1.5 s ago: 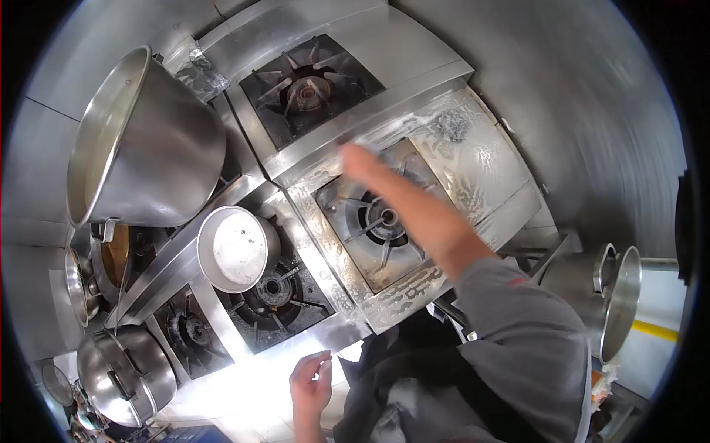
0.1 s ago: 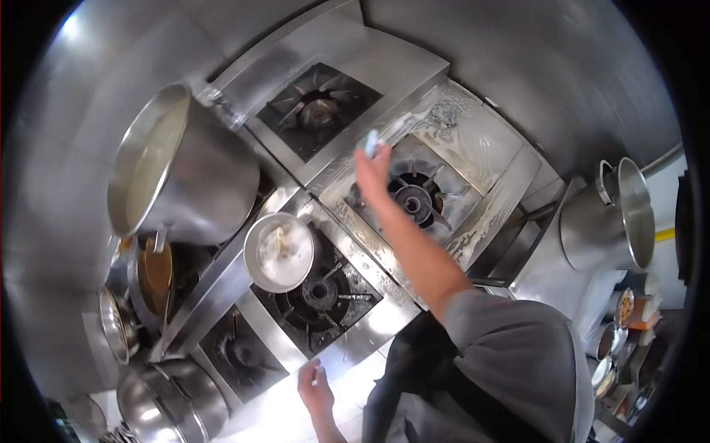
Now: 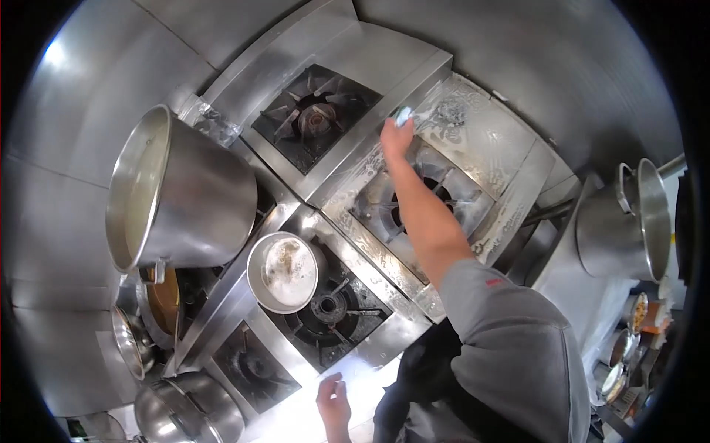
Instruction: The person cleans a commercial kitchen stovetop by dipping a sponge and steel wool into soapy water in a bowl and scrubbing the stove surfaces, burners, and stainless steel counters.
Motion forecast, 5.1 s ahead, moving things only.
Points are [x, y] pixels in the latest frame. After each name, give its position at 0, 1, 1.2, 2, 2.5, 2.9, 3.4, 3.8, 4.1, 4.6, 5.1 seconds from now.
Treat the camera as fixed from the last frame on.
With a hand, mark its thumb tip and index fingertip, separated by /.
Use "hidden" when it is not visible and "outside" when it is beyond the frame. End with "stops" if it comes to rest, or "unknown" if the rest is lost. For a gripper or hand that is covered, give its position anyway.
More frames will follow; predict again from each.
blue and green sponge: [403, 116] [392, 124] [400, 118] [427, 96] [380, 137] [404, 125] [365, 152] [391, 126] [406, 129] [395, 134] [366, 155]
left hand: [341, 384]/[339, 377] [363, 338]/[361, 332] [370, 334]/[369, 327] [372, 330]/[370, 324] [361, 347]/[360, 341] [351, 353]/[351, 346] [350, 362]/[347, 355] [346, 367]/[343, 361] [350, 367]/[348, 360] [350, 364]/[345, 360] [352, 382]/[349, 373]
right hand: [380, 122]/[398, 116] [378, 124]/[388, 129] [386, 115]/[393, 114] [413, 93]/[432, 99] [370, 134]/[388, 136] [390, 118]/[398, 130] [361, 144]/[379, 145] [382, 123]/[400, 127] [402, 112]/[413, 122] [392, 123]/[404, 135] [362, 152]/[370, 154]

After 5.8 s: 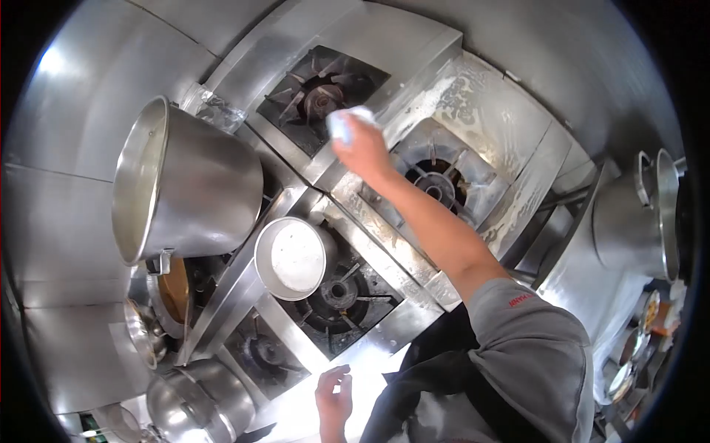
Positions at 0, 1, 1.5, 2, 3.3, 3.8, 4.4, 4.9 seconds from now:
blue and green sponge: [347, 122] [446, 29] [421, 51] [292, 170] [262, 251] [278, 252] [266, 238] [271, 262]
steel wool scrubber: hidden hidden hidden hidden [281, 271] [286, 267] [291, 262] hidden
left hand: [347, 378]/[346, 370] [385, 309]/[383, 302] [397, 286]/[394, 279] [350, 311]/[345, 303] [286, 275]/[266, 267] [293, 298]/[283, 293] [307, 275]/[288, 260] [271, 267]/[276, 256]
right hand: [336, 142]/[339, 119] [434, 42]/[435, 38] [413, 62]/[414, 54] [308, 185]/[292, 172] [267, 261]/[259, 246] [294, 262]/[272, 255] [262, 241]/[256, 230] [282, 277]/[255, 250]

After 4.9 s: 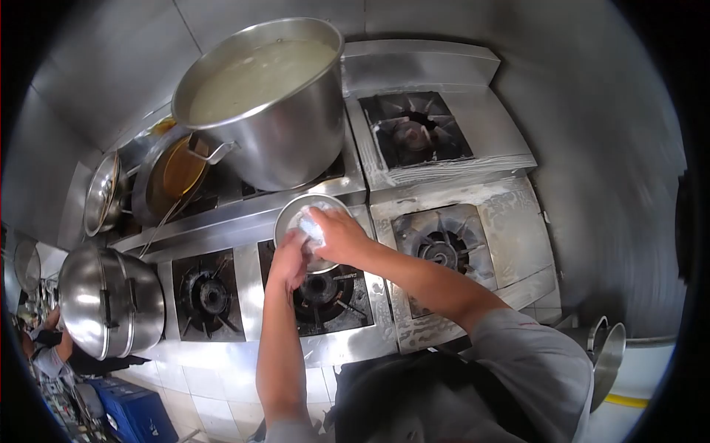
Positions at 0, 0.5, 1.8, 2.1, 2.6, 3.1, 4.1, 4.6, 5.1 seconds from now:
blue and green sponge: [314, 226] [366, 144] [358, 124] [364, 140] [376, 169] [419, 171] [487, 155] [413, 203] [380, 241]
left hand: [307, 230]/[311, 224] [321, 308]/[321, 289] [330, 375]/[330, 367] [332, 387]/[332, 382] [334, 387]/[333, 384] [339, 387]/[334, 382] [351, 379]/[343, 371] [342, 388]/[336, 381] [342, 386]/[338, 379]
right hand: [313, 244]/[309, 207] [364, 162]/[364, 140] [357, 134]/[363, 134] [343, 101]/[353, 102] [367, 178]/[378, 168] [412, 178]/[419, 174] [478, 160]/[486, 155] [411, 214]/[410, 202] [378, 250]/[378, 236]

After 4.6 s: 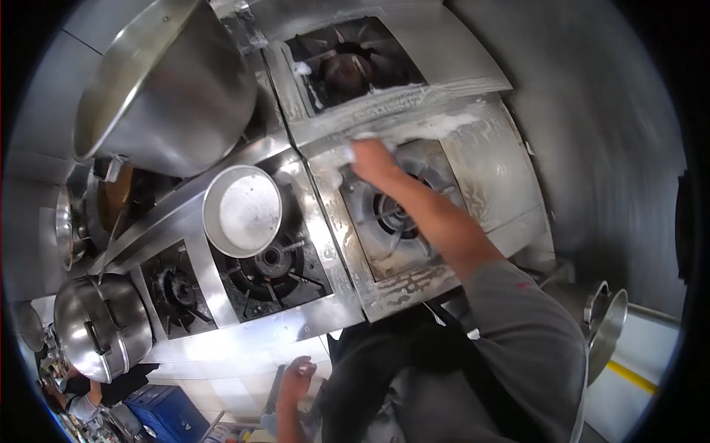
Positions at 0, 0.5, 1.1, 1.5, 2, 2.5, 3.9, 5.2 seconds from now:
blue and green sponge: [355, 148] [322, 201] [351, 253] [353, 224] [367, 250] [363, 256] [462, 258] [472, 196]
left hand: [313, 365]/[308, 357] [314, 362]/[310, 353] [306, 366]/[304, 358] [302, 369]/[300, 361] [309, 366]/[308, 357] [305, 372]/[305, 363] [335, 361]/[335, 352] [369, 319]/[371, 308]
right hand: [355, 163]/[352, 148] [321, 212]/[318, 196] [341, 267]/[346, 252] [338, 244]/[343, 228] [349, 263]/[352, 258] [340, 258]/[344, 254] [445, 265]/[460, 254] [468, 202]/[468, 189]

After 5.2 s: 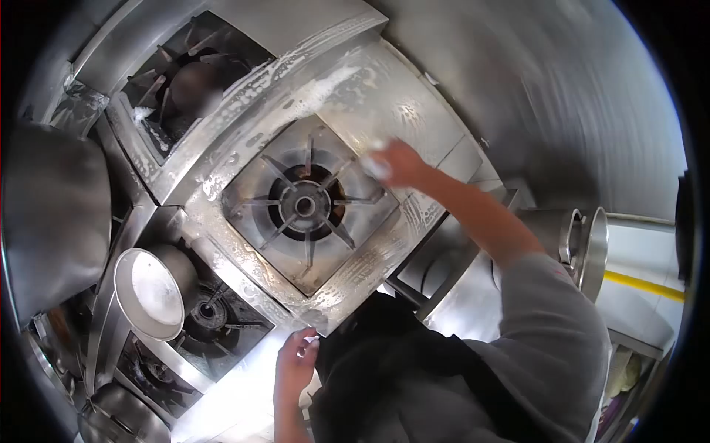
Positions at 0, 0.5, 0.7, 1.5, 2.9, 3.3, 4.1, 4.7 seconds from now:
blue and green sponge: [377, 161] [351, 85] [294, 107] [300, 94] [389, 213] [401, 253] [405, 268] [425, 275]
steel wool scrubber: hidden hidden hidden hidden [242, 157] [313, 93] [322, 80] [216, 178]
left hand: [316, 345]/[313, 332] [303, 362]/[299, 350] [288, 367]/[282, 356] [286, 377]/[282, 366] [245, 179]/[238, 155] [305, 108]/[302, 103] [323, 95]/[321, 89] [222, 188]/[219, 181]
right hand: [374, 170]/[370, 155] [333, 101]/[331, 87] [287, 120]/[284, 103] [301, 110]/[299, 107] [383, 222]/[374, 203] [393, 265]/[385, 238] [399, 279]/[389, 254] [422, 284]/[419, 256]

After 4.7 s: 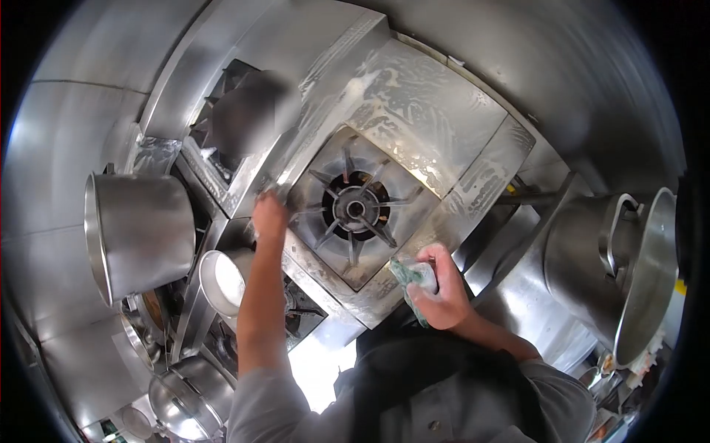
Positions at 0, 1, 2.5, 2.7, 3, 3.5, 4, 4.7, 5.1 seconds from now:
blue and green sponge: [416, 279] hidden [346, 36] [310, 74] [378, 14] [266, 234] [228, 289] [164, 151] [142, 112]
steel wool scrubber: [272, 194] [289, 300] [296, 322] [295, 319] [296, 305] [294, 286] [309, 343] [220, 296] [247, 308]
left hand: [277, 202]/[275, 196] [288, 314]/[277, 299] [297, 330]/[286, 320] [295, 326]/[285, 314] [296, 316]/[287, 303] [294, 299]/[285, 289] [310, 351]/[299, 342] [224, 307]/[212, 301] [247, 313]/[234, 310]
right hand: [411, 287]/[412, 258] [279, 205]/[279, 202] [329, 48]/[337, 45] [307, 86]/[311, 78] [372, 17]/[377, 11] [264, 227]/[255, 220] [240, 300]/[225, 284] [169, 162]/[167, 147] [142, 119]/[141, 112]

